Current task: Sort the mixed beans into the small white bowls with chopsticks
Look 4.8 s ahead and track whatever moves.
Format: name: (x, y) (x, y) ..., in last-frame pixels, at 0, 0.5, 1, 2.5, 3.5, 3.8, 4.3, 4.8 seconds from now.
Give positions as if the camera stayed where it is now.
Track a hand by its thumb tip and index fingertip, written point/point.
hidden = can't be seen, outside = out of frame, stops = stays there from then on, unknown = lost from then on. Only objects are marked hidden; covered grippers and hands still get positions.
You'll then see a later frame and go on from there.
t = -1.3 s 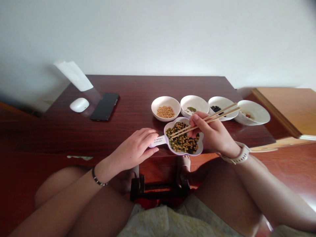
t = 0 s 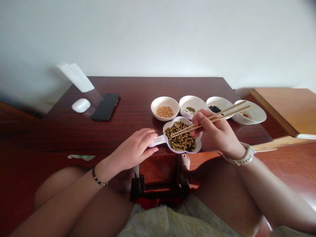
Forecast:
pair of wooden chopsticks: (210, 120) (210, 127) (211, 128) (209, 128) (210, 129) (209, 129) (212, 128) (268, 111)
right hand: (196, 113)/(195, 126) (197, 120)/(197, 131) (198, 120)/(198, 132) (197, 121)/(195, 132) (198, 121)/(197, 131) (198, 122)/(197, 132) (201, 120)/(200, 131) (255, 97)/(245, 113)

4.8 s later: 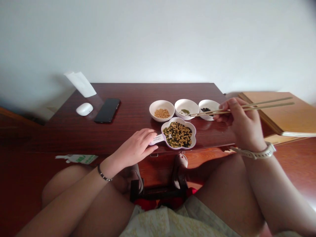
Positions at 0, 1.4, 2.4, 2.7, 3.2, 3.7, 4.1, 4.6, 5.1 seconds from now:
pair of wooden chopsticks: (239, 108) (214, 101) (211, 101) (214, 100) (249, 99) (236, 99) (209, 101) (216, 99) (213, 99)
left hand: (157, 146)/(160, 138) (156, 140)/(159, 133) stops
right hand: (229, 98)/(225, 111) (206, 94)/(206, 103) (201, 96)/(202, 104) (205, 93)/(205, 102) (246, 94)/(241, 96) (227, 93)/(226, 97) (196, 98)/(196, 104) (208, 91)/(204, 102) (206, 92)/(203, 104)

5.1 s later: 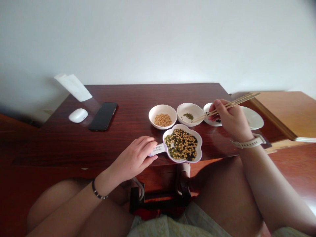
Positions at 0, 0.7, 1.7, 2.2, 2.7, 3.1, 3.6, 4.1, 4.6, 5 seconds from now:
pair of wooden chopsticks: (225, 108) (224, 106) (215, 106) (221, 105) (226, 102) (221, 104) (244, 107) (221, 125) (213, 125) (214, 124)
right hand: (216, 99)/(211, 111) (216, 98)/(214, 111) (203, 102)/(202, 110) (209, 99)/(207, 109) (213, 96)/(210, 108) (207, 99)/(205, 109) (236, 95)/(226, 110) (212, 115)/(208, 129) (204, 117)/(203, 129) (205, 116)/(204, 128)

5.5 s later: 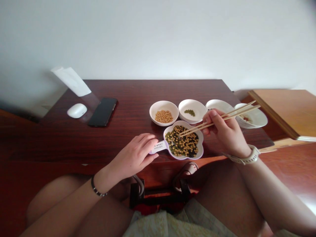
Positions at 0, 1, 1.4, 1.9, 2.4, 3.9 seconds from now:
pair of wooden chopsticks: (219, 119) (225, 115) (214, 120) (216, 119) (207, 128) (209, 126)
right hand: (211, 110)/(208, 124) (219, 103)/(213, 118) (203, 113)/(203, 125) (205, 111)/(204, 123) (197, 121)/(198, 134) (199, 118)/(199, 131)

